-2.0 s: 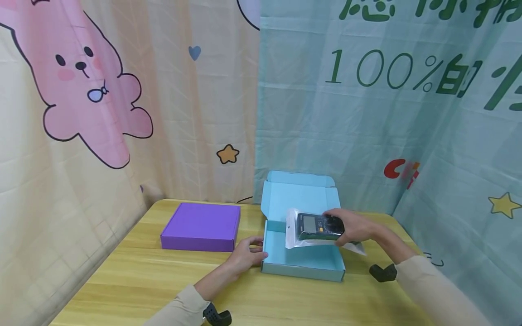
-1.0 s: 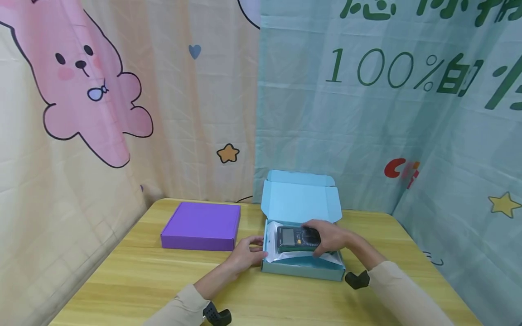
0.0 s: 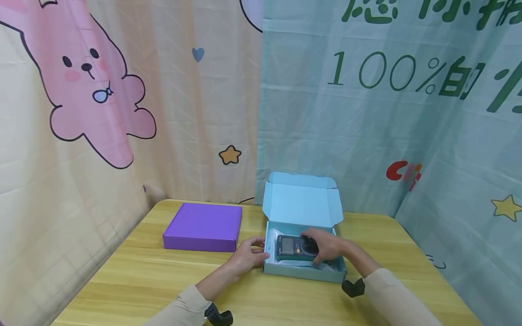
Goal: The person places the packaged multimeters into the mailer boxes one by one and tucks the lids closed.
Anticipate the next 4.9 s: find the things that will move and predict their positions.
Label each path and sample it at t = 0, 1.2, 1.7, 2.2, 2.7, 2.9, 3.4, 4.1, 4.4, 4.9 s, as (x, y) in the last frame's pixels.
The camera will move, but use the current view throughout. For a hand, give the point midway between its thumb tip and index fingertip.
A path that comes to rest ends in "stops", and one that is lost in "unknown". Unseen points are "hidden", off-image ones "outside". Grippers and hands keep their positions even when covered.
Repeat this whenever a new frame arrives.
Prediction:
left hand: (266, 250) (259, 210) (261, 201) (269, 203) (270, 204) (269, 205) (269, 207) (270, 216) (269, 222) (269, 225)
right hand: (303, 252) (331, 204) (338, 202) (332, 203) (332, 203) (333, 204) (334, 206) (334, 214) (333, 224) (335, 228)

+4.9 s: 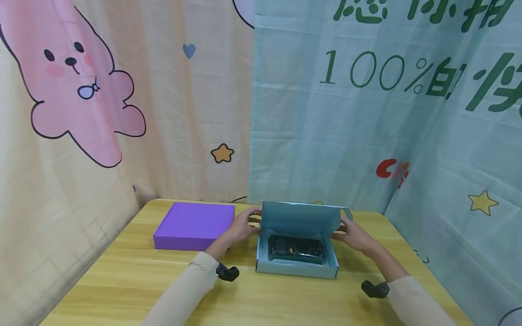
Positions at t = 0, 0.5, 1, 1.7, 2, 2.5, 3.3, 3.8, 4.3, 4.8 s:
light blue mailer box: (299, 238) (299, 238) (299, 241) (298, 247) (298, 247) (298, 247) (296, 249) (297, 250) stops
left hand: (262, 223) (263, 218) (260, 211) (260, 227) (259, 235) (257, 246) (257, 260) stops
right hand: (327, 225) (337, 220) (340, 215) (342, 231) (342, 240) (341, 252) (338, 265) (333, 258) (329, 260) (324, 262)

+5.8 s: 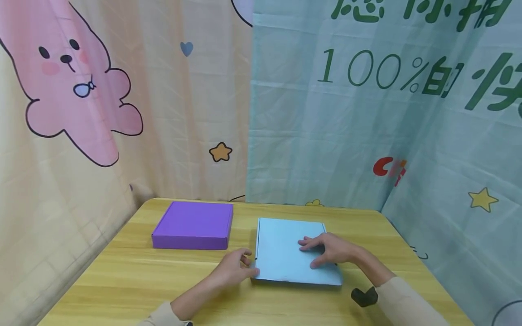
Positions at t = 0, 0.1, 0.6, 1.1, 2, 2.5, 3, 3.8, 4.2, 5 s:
left hand: (254, 264) (255, 267) (254, 270) (254, 264) (271, 258) (271, 260) (271, 260) (263, 260) (262, 260) (258, 256)
right hand: (303, 259) (303, 259) (303, 259) (303, 256) (340, 271) (334, 272) (335, 276) (335, 273) (335, 272) (331, 267)

